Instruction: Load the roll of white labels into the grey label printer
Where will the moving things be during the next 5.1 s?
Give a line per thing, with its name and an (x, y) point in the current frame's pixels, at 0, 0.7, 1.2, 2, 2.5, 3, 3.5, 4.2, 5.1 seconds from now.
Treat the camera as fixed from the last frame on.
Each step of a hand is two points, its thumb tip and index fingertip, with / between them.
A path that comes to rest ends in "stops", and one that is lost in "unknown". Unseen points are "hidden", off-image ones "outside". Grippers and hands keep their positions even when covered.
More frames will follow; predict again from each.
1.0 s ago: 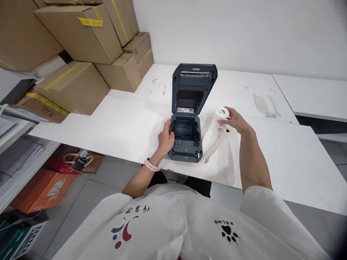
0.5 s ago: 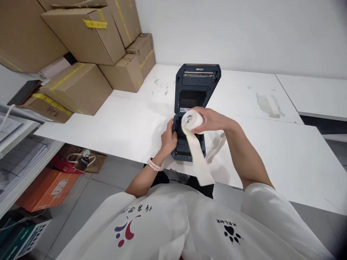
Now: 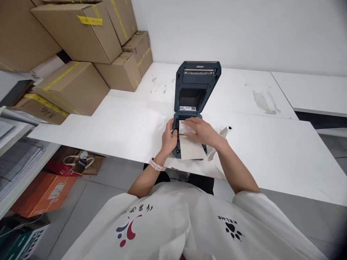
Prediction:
grey label printer with hinged lid: (190, 112) (191, 113) (191, 113) (189, 119) (190, 133) (190, 133) (190, 134) (190, 132) (191, 115)
left hand: (176, 130)/(173, 118) (178, 128)/(174, 119) (178, 127)/(174, 119) (159, 137)/(159, 129) (183, 139)/(177, 129) (177, 145)/(173, 139) (189, 162)/(184, 170) (172, 146)/(170, 134) (177, 124)/(172, 112)
right hand: (184, 135)/(180, 125) (184, 159)/(179, 147) (181, 163)/(178, 148) (231, 92)/(209, 86) (198, 144)/(206, 128) (198, 144)/(203, 129) (198, 144)/(201, 129) (194, 138)/(207, 122) (219, 93)/(225, 78)

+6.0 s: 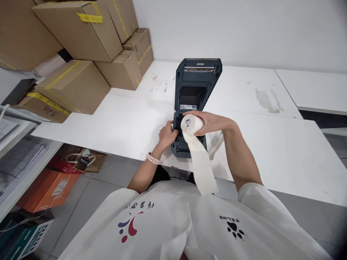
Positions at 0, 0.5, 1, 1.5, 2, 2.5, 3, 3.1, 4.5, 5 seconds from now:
grey label printer with hinged lid: (191, 108) (190, 113) (191, 112) (191, 108) (191, 111) (191, 112) (191, 110) (191, 111) (188, 131) (189, 132)
large white label roll: (192, 125) (227, 109) (221, 112) stops
small narrow white paper roll: (229, 128) (229, 128) (229, 129) (187, 123) (189, 130) stops
left hand: (175, 131)/(174, 123) (175, 131)/(174, 123) (175, 132)/(175, 123) (175, 131)/(175, 123) (177, 131)/(175, 123) (182, 130)/(176, 118) (184, 131)/(174, 119) (184, 133)/(171, 122) (185, 141)/(173, 127) (191, 160)/(186, 172)
right hand: (193, 134)/(183, 115) (219, 115)/(226, 101) (229, 133)/(229, 122) (187, 125)/(180, 119) (188, 145)/(183, 140) (189, 158)/(181, 149) (188, 170)/(180, 156) (191, 184)/(181, 165) (188, 126)/(186, 113) (193, 135)/(200, 118)

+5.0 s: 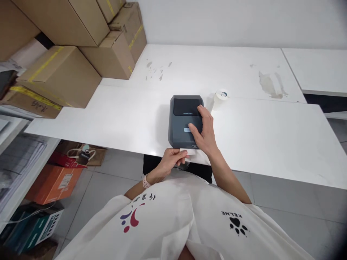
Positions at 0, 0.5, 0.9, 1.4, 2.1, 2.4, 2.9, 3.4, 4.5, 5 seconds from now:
grey label printer with hinged lid: (185, 121) (186, 121) (188, 120) (187, 102) (188, 98) stops
large white label roll: (221, 99) (221, 99) (221, 99) (221, 99) (221, 99) (221, 99) (221, 99) (221, 97) (185, 115) (185, 115)
small narrow white paper roll: (184, 120) (184, 120) (184, 120) (184, 120) (184, 118) (195, 123) (226, 115) stops
left hand: (188, 151)/(183, 162) (167, 142)/(168, 152) (163, 133)/(167, 119) (179, 118)/(171, 104) (174, 121)/(166, 102) (173, 121)/(166, 102) (173, 120)/(166, 103) (174, 120)/(163, 102) (172, 122)/(165, 103) (172, 121)/(170, 105)
right hand: (190, 125)/(197, 106) (187, 127)/(197, 106) (208, 133)/(210, 115) (213, 65)/(236, 32) (183, 121)/(180, 121) (196, 129)/(188, 122) (223, 120)/(223, 114) (215, 103)/(219, 92) (181, 135)/(175, 124) (177, 148)/(173, 133)

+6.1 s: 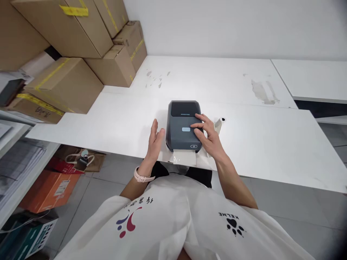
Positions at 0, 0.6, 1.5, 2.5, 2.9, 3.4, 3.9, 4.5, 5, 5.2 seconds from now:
grey label printer with hinged lid: (184, 126) (184, 126) (183, 127) (185, 126) (184, 127) (185, 109) (185, 103) (186, 107) stops
large white label roll: (183, 121) (183, 121) (183, 121) (183, 121) (183, 121) (183, 121) (182, 120) (213, 104) (213, 101) (210, 103)
left hand: (162, 128)/(156, 117) (189, 122)/(182, 104) (181, 159)/(174, 168) (170, 139)/(173, 123) (168, 144)/(165, 129) (172, 119)/(167, 106) (172, 127)/(169, 111) stops
right hand: (197, 130)/(191, 126) (184, 124)/(180, 111) (188, 131)/(198, 112) (203, 136)/(203, 123) (199, 140)/(203, 125) (202, 96)/(220, 71) (180, 114)/(179, 99) (209, 119)/(201, 99) (208, 108)/(210, 95) (215, 110)/(216, 99)

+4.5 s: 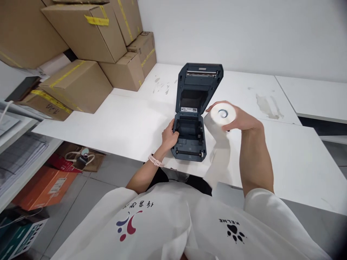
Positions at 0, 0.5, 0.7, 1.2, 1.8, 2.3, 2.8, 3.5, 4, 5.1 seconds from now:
grey label printer with hinged lid: (191, 115) (192, 115) (191, 114) (192, 114) (191, 114) (191, 114) (191, 113) (191, 113) (191, 114) (190, 134)
small narrow white paper roll: (227, 131) (227, 131) (227, 131) (220, 127) (186, 130) (186, 133) stops
left hand: (177, 133)/(175, 118) (176, 134)/(174, 119) (176, 134)/(174, 118) (177, 133)/(174, 118) (177, 133)/(175, 118) (181, 132)/(176, 118) (182, 132)/(176, 118) (186, 140)/(173, 126) (188, 155)/(171, 135) (176, 153)/(174, 155)
right hand: (216, 130)/(208, 109) (213, 118)/(216, 105) (220, 120)/(222, 109) (216, 132)/(207, 123) (187, 136)/(183, 132) (185, 162)/(181, 145) (190, 159)/(183, 149) (184, 170)/(184, 151) (232, 60)/(216, 58) (199, 143)/(202, 129)

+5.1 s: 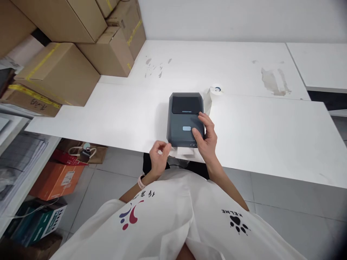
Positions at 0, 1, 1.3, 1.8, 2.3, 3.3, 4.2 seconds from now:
grey label printer with hinged lid: (186, 120) (187, 120) (188, 111) (188, 99) (187, 97) (187, 97) (188, 94)
large white label roll: (215, 95) (215, 95) (215, 95) (215, 95) (215, 95) (215, 95) (185, 111)
small narrow white paper roll: (184, 119) (184, 119) (184, 119) (184, 119) (182, 121) (230, 110) (230, 110)
left hand: (172, 141)/(170, 143) (166, 135)/(167, 122) (167, 113)/(164, 98) (180, 118)/(169, 101) (174, 120)/(167, 100) stops
right hand: (196, 129)/(198, 114) (197, 129)/(205, 113) (217, 104)/(226, 78) (199, 82)/(201, 67) (183, 123)/(176, 121) (223, 102)/(227, 87) (182, 120)/(179, 109)

